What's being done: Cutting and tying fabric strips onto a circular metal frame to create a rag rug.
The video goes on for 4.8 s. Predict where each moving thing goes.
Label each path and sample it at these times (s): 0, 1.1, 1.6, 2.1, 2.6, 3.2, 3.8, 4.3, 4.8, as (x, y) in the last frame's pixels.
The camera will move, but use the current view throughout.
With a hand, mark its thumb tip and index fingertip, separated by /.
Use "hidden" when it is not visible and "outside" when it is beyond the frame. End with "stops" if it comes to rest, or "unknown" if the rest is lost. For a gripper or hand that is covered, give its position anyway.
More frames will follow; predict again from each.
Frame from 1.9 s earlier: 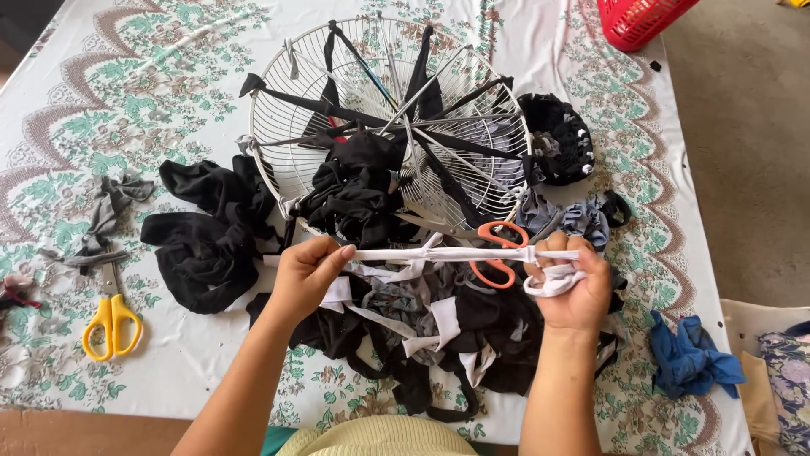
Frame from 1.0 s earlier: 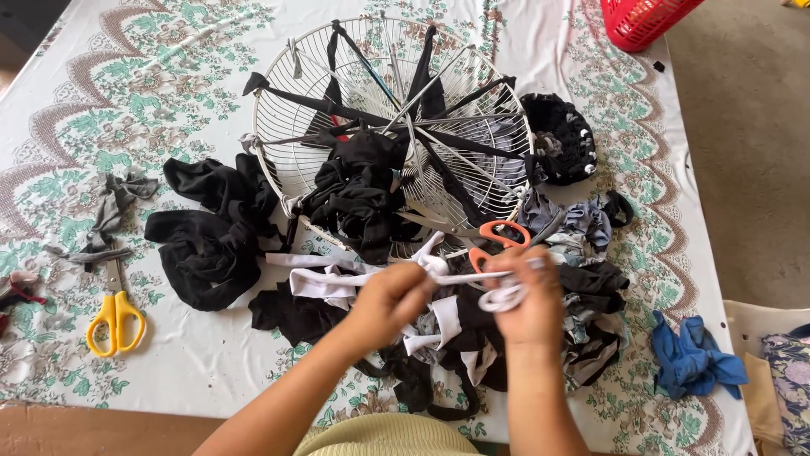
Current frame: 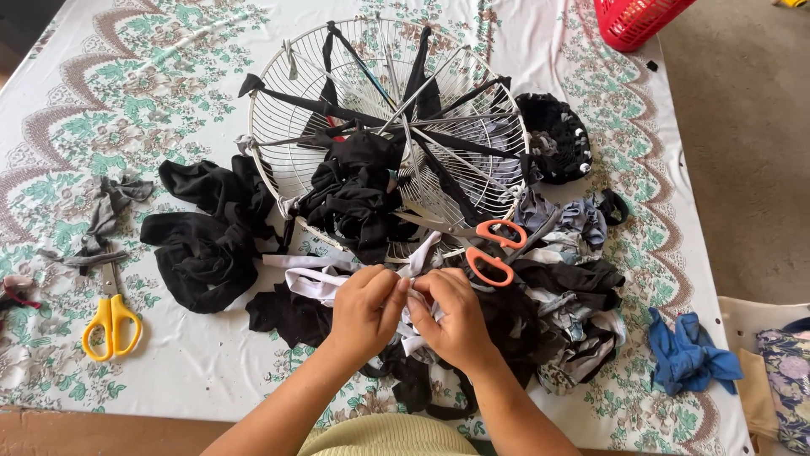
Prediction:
white fabric strip: (409, 304) (432, 300) (427, 305) (426, 310) (403, 265) (373, 250) (395, 265) (322, 240) (430, 254)
left hand: (407, 279)/(397, 295) (412, 303)/(411, 303) (413, 298)/(410, 298) (402, 303)/(397, 302) (226, 205)/(211, 230) (152, 196)/(170, 207) (364, 293)/(364, 204) (325, 232)/(326, 219) (401, 278)/(431, 237)
right hand: (403, 299)/(407, 297) (481, 292)/(493, 318) (437, 301)/(430, 305) (458, 316)/(469, 335) (538, 272)/(527, 282) (512, 274)/(505, 247) (417, 260)/(404, 246) (408, 280)/(406, 277) (442, 261)/(445, 227)

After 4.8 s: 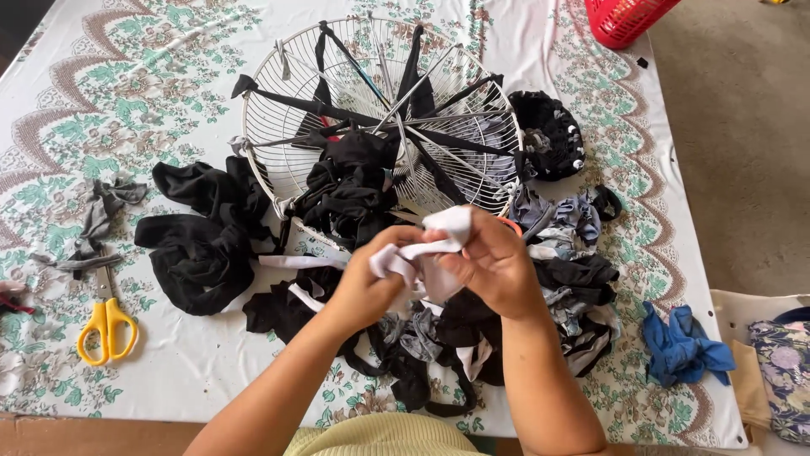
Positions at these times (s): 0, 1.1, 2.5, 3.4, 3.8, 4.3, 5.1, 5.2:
white fabric strip: (424, 253) (438, 271) (379, 221) (351, 249) (362, 248) (377, 268) (392, 292) (389, 292)
left hand: (396, 278)/(424, 236) (387, 328)/(394, 242) (249, 196)/(259, 205) (335, 242)/(343, 260) (347, 245)/(351, 266) (368, 259)/(369, 281) (379, 261)/(414, 242) (371, 259)/(409, 243)
right hand: (436, 259)/(438, 226) (443, 279)/(443, 269) (530, 250)/(531, 237) (437, 288)/(436, 291) (474, 242)/(464, 233) (407, 297)/(406, 291) (391, 331)/(394, 251) (390, 312)/(394, 305)

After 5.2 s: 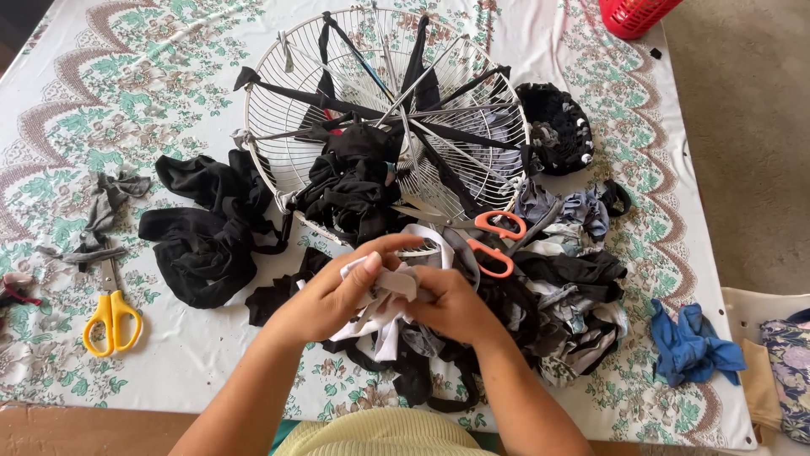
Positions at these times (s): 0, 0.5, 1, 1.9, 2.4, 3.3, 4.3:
white fabric strip: (392, 289) (380, 300) (363, 346) (387, 281) (387, 304) (418, 295) (407, 304)
left hand: (374, 256)/(413, 239) (330, 233)/(378, 207) (325, 288)/(423, 279) (277, 246)/(289, 225) (379, 264)/(382, 221) (433, 300)/(432, 285) (440, 306)/(436, 299)
right hand: (394, 308)/(397, 301) (404, 317)/(396, 299) (351, 310)/(380, 270) (450, 261)/(444, 258) (427, 286)/(417, 267) (438, 304)/(437, 284) (437, 303)/(447, 299)

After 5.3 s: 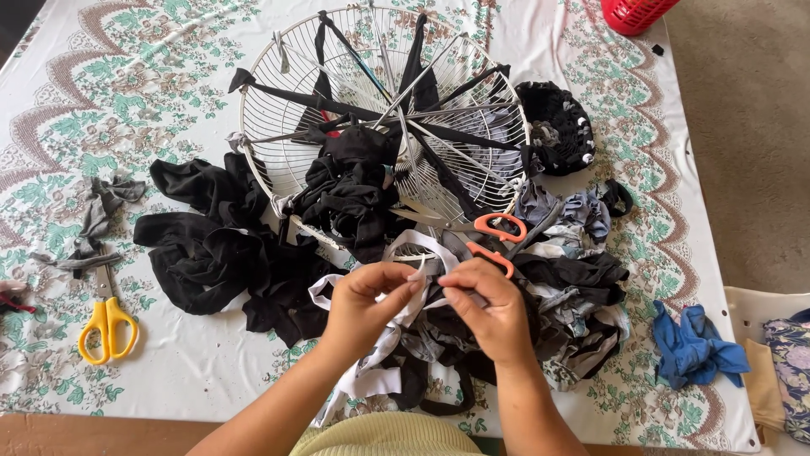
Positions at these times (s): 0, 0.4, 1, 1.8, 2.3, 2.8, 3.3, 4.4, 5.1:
white fabric strip: (408, 304) (424, 287) (416, 299) (422, 298) (429, 302) (425, 300) (424, 298) (424, 299) (407, 304)
left hand: (424, 288)/(420, 275) (431, 294)/(436, 285) (434, 300)/(436, 288) (434, 307)/(427, 303) (441, 305)/(434, 295) (429, 297)/(428, 295) (422, 296)/(419, 294) (420, 287)/(421, 285) (423, 295)/(423, 290)
right hand: (441, 290)/(437, 285) (434, 290)/(425, 284) (440, 290)/(434, 292) (446, 289)/(447, 290) (442, 293)/(445, 291) (438, 295)/(438, 293) (432, 295)/(435, 294) (438, 289)/(428, 292) (418, 298)/(418, 295)

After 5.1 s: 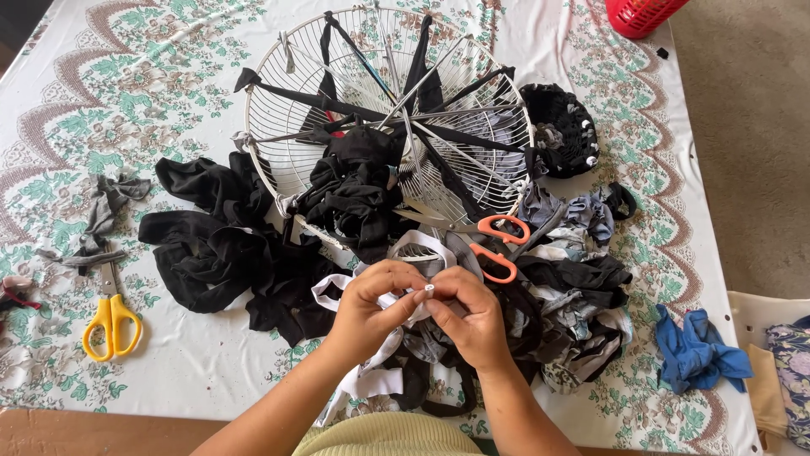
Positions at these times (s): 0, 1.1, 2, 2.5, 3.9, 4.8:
white fabric strip: (411, 304) (408, 307) (398, 309) (390, 303) (387, 318) (384, 311)
orange-handled scissors: (483, 238) (483, 238) (484, 232) (466, 251) (400, 255) (430, 302)
left hand: (428, 295)/(427, 290) (434, 314)/(430, 299) (418, 280)/(416, 271) (396, 256)/(394, 248) (412, 266)/(410, 259) (386, 256)/(388, 248)
right hand: (423, 298)/(422, 296) (432, 293)/(435, 295) (491, 269)/(481, 231) (465, 315)/(482, 238) (420, 292)/(436, 247) (428, 341)/(422, 292)

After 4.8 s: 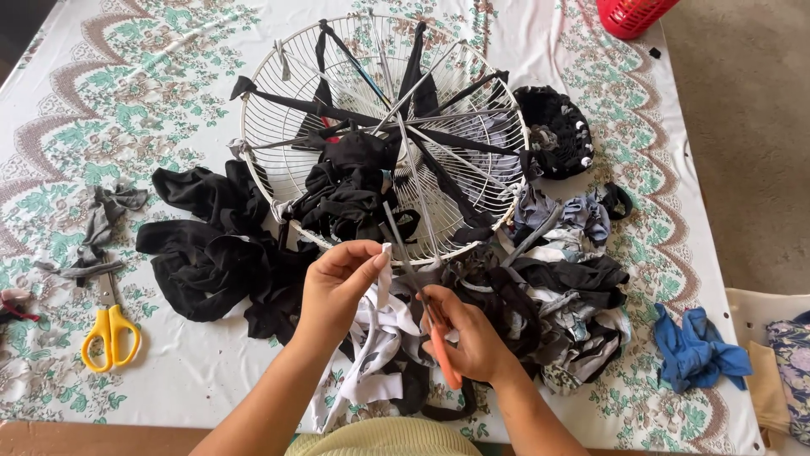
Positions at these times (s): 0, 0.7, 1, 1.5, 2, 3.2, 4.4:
white fabric strip: (380, 317) (381, 320) (381, 320) (380, 320) (380, 320) (422, 307) (387, 324)
orange-handled scissors: (425, 307) (415, 294) (415, 295) (414, 295) (427, 296) (451, 273) (461, 267)
left hand: (381, 261)/(382, 254) (384, 269)/(383, 261) (385, 268)/(385, 263) (383, 269)/(381, 263) (383, 271)/(382, 270) (417, 306)/(417, 305) (395, 291)/(394, 287)
right hand: (425, 345)/(418, 296) (416, 341)/(415, 288) (414, 341)/(416, 286) (413, 340)/(418, 286) (430, 330)/(424, 281) (460, 304)/(458, 268) (433, 301)/(431, 275)

